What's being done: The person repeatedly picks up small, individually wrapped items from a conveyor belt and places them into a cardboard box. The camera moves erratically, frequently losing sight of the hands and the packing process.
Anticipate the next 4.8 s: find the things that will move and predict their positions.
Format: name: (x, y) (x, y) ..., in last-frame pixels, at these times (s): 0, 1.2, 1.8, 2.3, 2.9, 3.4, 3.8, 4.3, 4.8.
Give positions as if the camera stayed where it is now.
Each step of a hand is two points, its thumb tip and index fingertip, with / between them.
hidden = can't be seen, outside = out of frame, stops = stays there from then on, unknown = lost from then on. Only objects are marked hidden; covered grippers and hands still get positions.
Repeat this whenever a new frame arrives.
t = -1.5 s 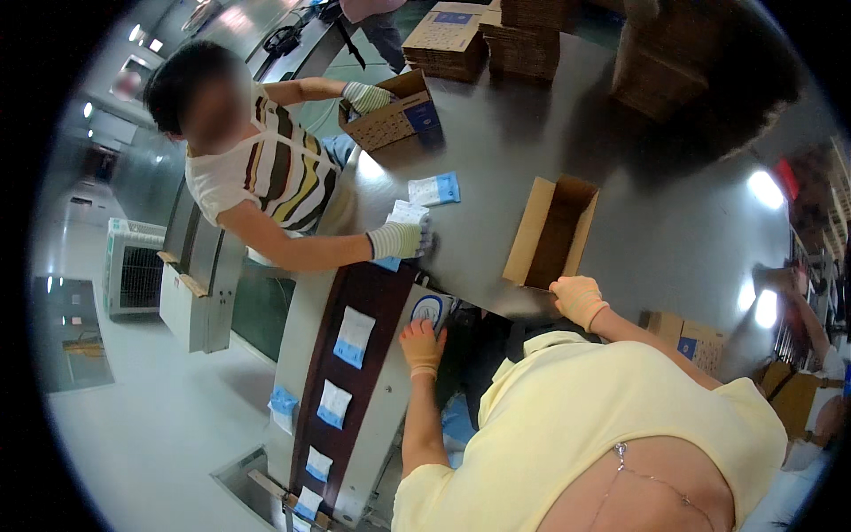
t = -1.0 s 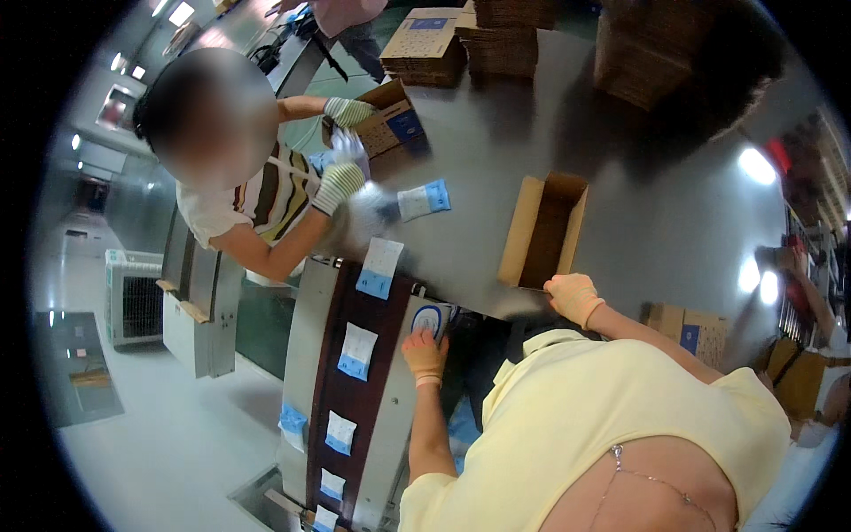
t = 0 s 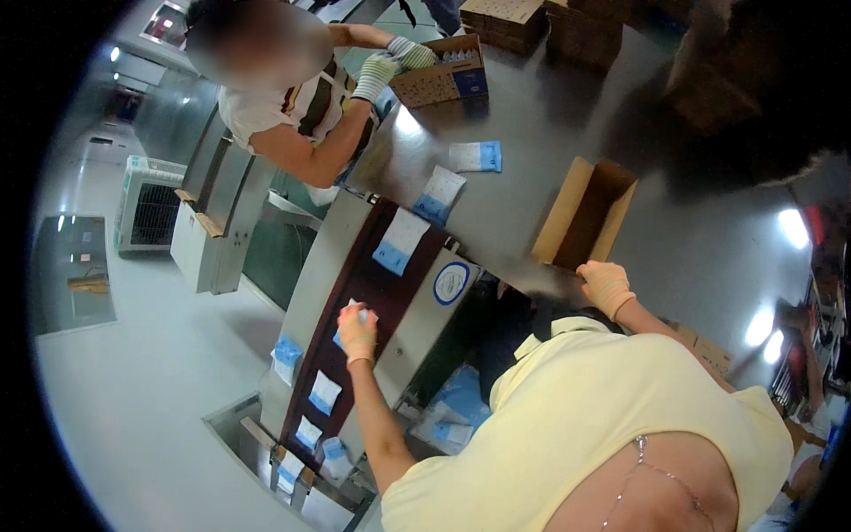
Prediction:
brown cardboard box with blue label: (586, 215) (586, 209) (578, 198) (567, 194) (565, 191) (566, 187) (571, 193) (570, 186) (560, 200)
bunch of white packets: hidden (325, 387) (326, 384) (322, 399) (335, 398) (319, 403) (375, 466) (452, 433) (456, 438)
left hand: (371, 316)/(364, 307) (335, 406)/(315, 392) (338, 389)/(316, 373) (338, 407)/(321, 397) (352, 414)/(336, 402) (337, 418)/(315, 406) (398, 470)/(390, 469) (469, 425)/(460, 435) (415, 462)/(409, 471)
right hand: (584, 285)/(585, 278) (601, 274)/(595, 264) (601, 257)/(597, 247) (599, 247)/(594, 238) (599, 237)/(593, 228) (605, 230)/(602, 224) (607, 238)/(604, 231) (611, 227)/(606, 221) (591, 247)/(584, 234)

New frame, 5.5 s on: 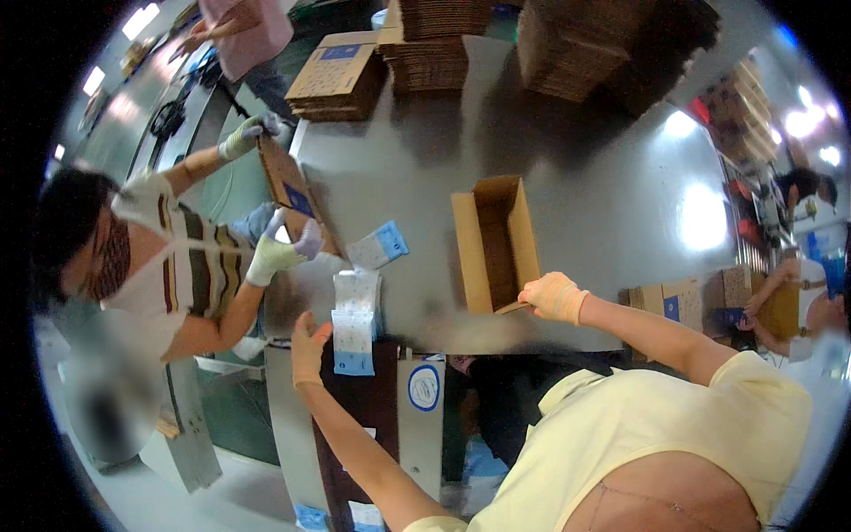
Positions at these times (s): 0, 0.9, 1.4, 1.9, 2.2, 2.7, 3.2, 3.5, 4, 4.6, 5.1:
brown cardboard box with blue label: (496, 246) (487, 254) (480, 245) (497, 234) (479, 251) (484, 252) (488, 265) (488, 264) (485, 261) (477, 268) (473, 269)
bunch of blue and white packets: (356, 306) (431, 274) (454, 268) (514, 253) (495, 265) (496, 307) (502, 296) stops
bunch of blue and white packets: hidden hidden hidden hidden hidden (361, 410) (361, 409) (362, 384) (353, 352) (353, 259) (403, 276)
left hand: (329, 327)/(313, 318) (441, 296)/(422, 266) (474, 280)/(461, 256) (505, 277)/(494, 243) (491, 290)/(479, 234) (514, 278)/(500, 271) (361, 399)/(347, 394) (365, 394)/(345, 389) (359, 347)/(342, 335) (347, 259)/(335, 252) (406, 293)/(385, 270)
right hand: (536, 311)/(531, 302) (539, 310)/(536, 307) (515, 316)/(512, 313) (522, 319)/(518, 315) (517, 316)/(516, 314) (526, 324)/(517, 320) (532, 320)/(529, 319) (531, 319)/(525, 316) (531, 319)/(526, 317) (520, 327)/(516, 325) (519, 329)/(520, 326)

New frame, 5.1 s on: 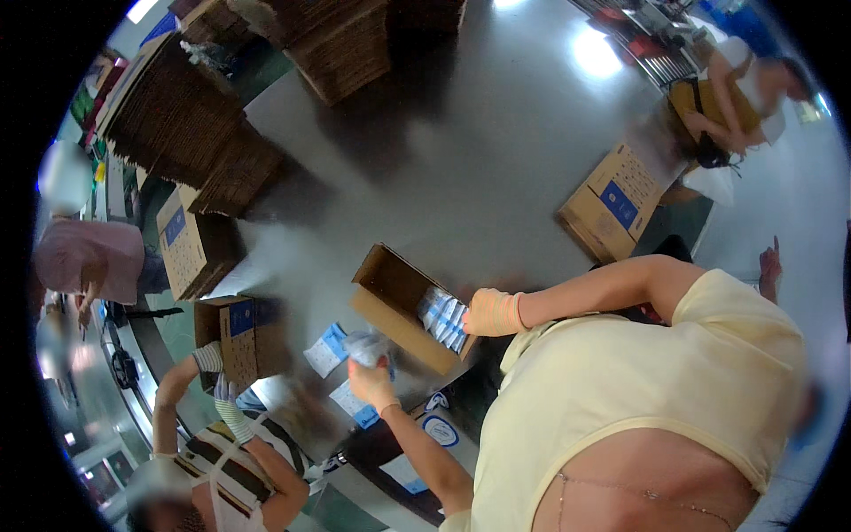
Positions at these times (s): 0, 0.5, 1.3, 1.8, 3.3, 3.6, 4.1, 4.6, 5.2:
brown cardboard box with blue label: (412, 307) (408, 297) (422, 286) (417, 283) (407, 284) (417, 279) (409, 281) (407, 269) (584, 68)
bunch of blue and white packets: (368, 351) (417, 292) (425, 284) (425, 284) (425, 284) (425, 284) (425, 284) (425, 284) hidden
bunch of blue and white packets: hidden hidden (392, 455) (358, 388) (370, 268) (400, 247) (399, 251) (397, 238) hidden
left hand: (382, 359)/(354, 355) (421, 303)/(393, 282) (391, 463)/(379, 468) (364, 384)/(353, 384) (379, 279)/(357, 268) (402, 262)/(371, 252) (413, 275)/(369, 249) (417, 284)/(404, 264) (490, 353)/(482, 348)
right hand: (486, 324)/(485, 321) (479, 325)/(477, 321) (488, 307)/(481, 307) (487, 306)/(480, 307) (473, 316)/(468, 315) (472, 320)/(467, 319) (474, 319)/(468, 318) (474, 307)/(475, 304) (603, 95)/(615, 86)

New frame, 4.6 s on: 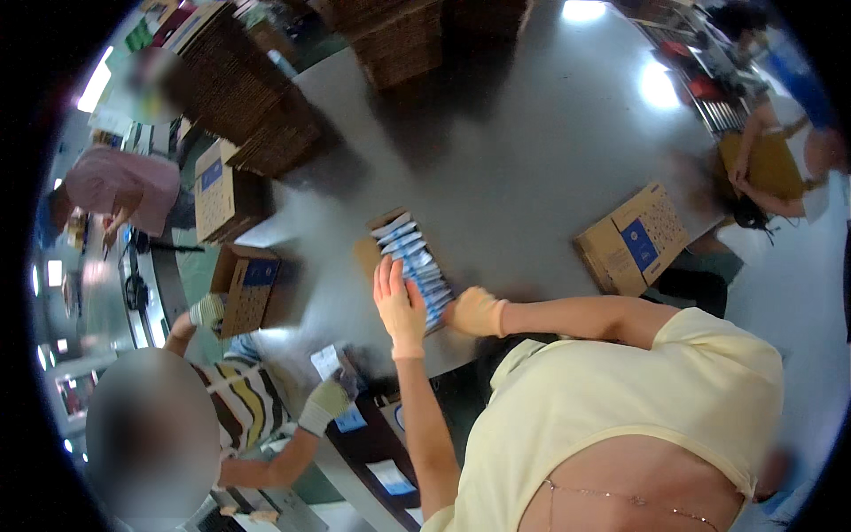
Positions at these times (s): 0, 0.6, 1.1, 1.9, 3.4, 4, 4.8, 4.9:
brown cardboard box with blue label: (406, 269) (638, 99) (811, 440) stops
brown cardboard box with blue label: (634, 241) (634, 241) (634, 241) (652, 278) (673, 372) (714, 408) (717, 475) (725, 480)
left hand: (410, 287)/(401, 266) (468, 364)/(463, 357) (574, 268)/(568, 256) (620, 303)/(610, 269) (688, 394)/(680, 393) (705, 448)/(703, 435) (699, 501)/(691, 503) (703, 507)/(699, 514)
right hand: (464, 317)/(466, 314) (650, 127)/(665, 120) (674, 276)/(681, 281) (643, 324)/(650, 335) (709, 378)/(702, 374) (729, 421)/(726, 421) (716, 493)/(716, 494) (718, 497)/(717, 498)

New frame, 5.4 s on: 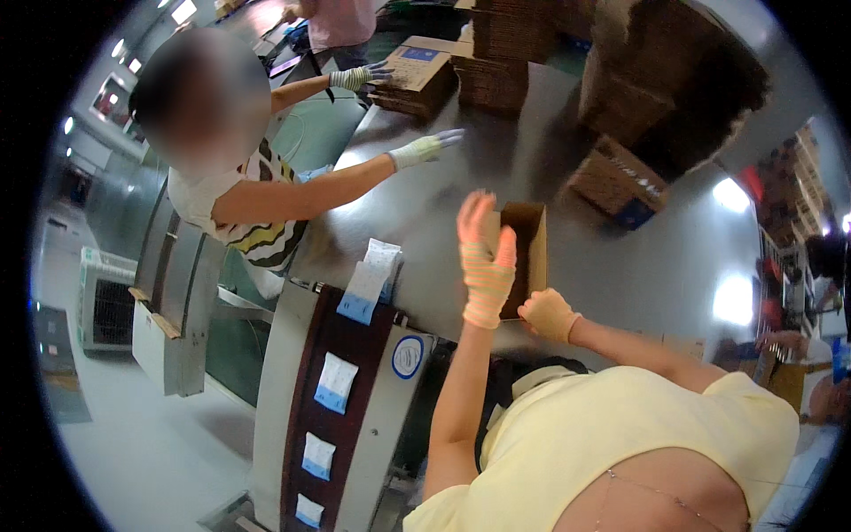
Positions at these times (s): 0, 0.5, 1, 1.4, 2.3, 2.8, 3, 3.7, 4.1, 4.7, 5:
brown cardboard box with blue label: (516, 259) (501, 297) (518, 273) (518, 265) (516, 259) (501, 267) (531, 271) (530, 266) (544, 263) (549, 258) (540, 261)
bunch of blue and white packets: (378, 270) (378, 270) (438, 268) (465, 243) (511, 283) (498, 321) (529, 300) stops
bunch of blue and white packets: hidden hidden hidden hidden hidden (383, 281) (383, 281) (378, 288) (445, 262) (514, 261) (533, 271)
left hand: (500, 234)/(485, 205) (309, 283)/(304, 273) (418, 290)/(413, 270) (453, 267)/(444, 253) (511, 280)/(506, 270) (525, 285)/(516, 290) (462, 318)/(460, 300) (390, 288)/(381, 278) (449, 265)/(442, 241) (497, 286)/(510, 246) (536, 281)/(535, 232)
right hand: (530, 324)/(531, 317) (531, 356)/(532, 352) (528, 341)/(528, 339) (520, 335)/(519, 332) (506, 333)/(505, 330) (517, 329)/(515, 326) (535, 327)/(533, 323) (526, 334)/(527, 333) (512, 324)/(515, 322) (510, 324)/(514, 322) (518, 330)/(516, 323)

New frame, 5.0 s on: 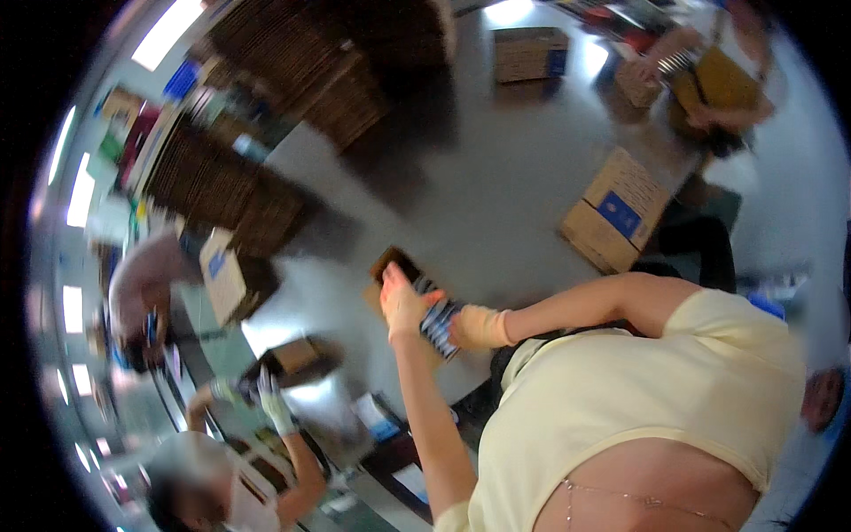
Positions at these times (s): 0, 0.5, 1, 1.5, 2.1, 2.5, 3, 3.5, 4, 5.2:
brown cardboard box with blue label: (415, 306) (421, 304) (417, 302) (417, 302) (414, 307) (415, 302) (503, 205) (629, 57) stops
brown cardboard box with blue label: (616, 211) (616, 211) (616, 211) (616, 211) (616, 211) (616, 211) (616, 211) (608, 210) (612, 210) (441, 301)
bunch of blue and white packets: hidden (421, 497) (414, 486) (383, 365) (360, 305) (397, 280) (499, 177) hidden hidden hidden
left hand: (438, 296)/(395, 267) (436, 381)/(413, 380) (416, 482)/(413, 484) (398, 380)/(376, 371) (389, 306)/(363, 287) (415, 303)/(392, 280) (422, 348)/(418, 340) (531, 233)/(526, 216) (569, 232)/(566, 230) (451, 312)/(443, 302)
right hand: (467, 339)/(462, 335) (473, 325)/(469, 323) (470, 324)/(465, 322) (475, 334)/(472, 332) (460, 344)/(457, 341) (455, 345)/(453, 341) (520, 259)/(526, 255) (636, 230)/(646, 231) (612, 254)/(634, 256) (482, 301)/(465, 280)

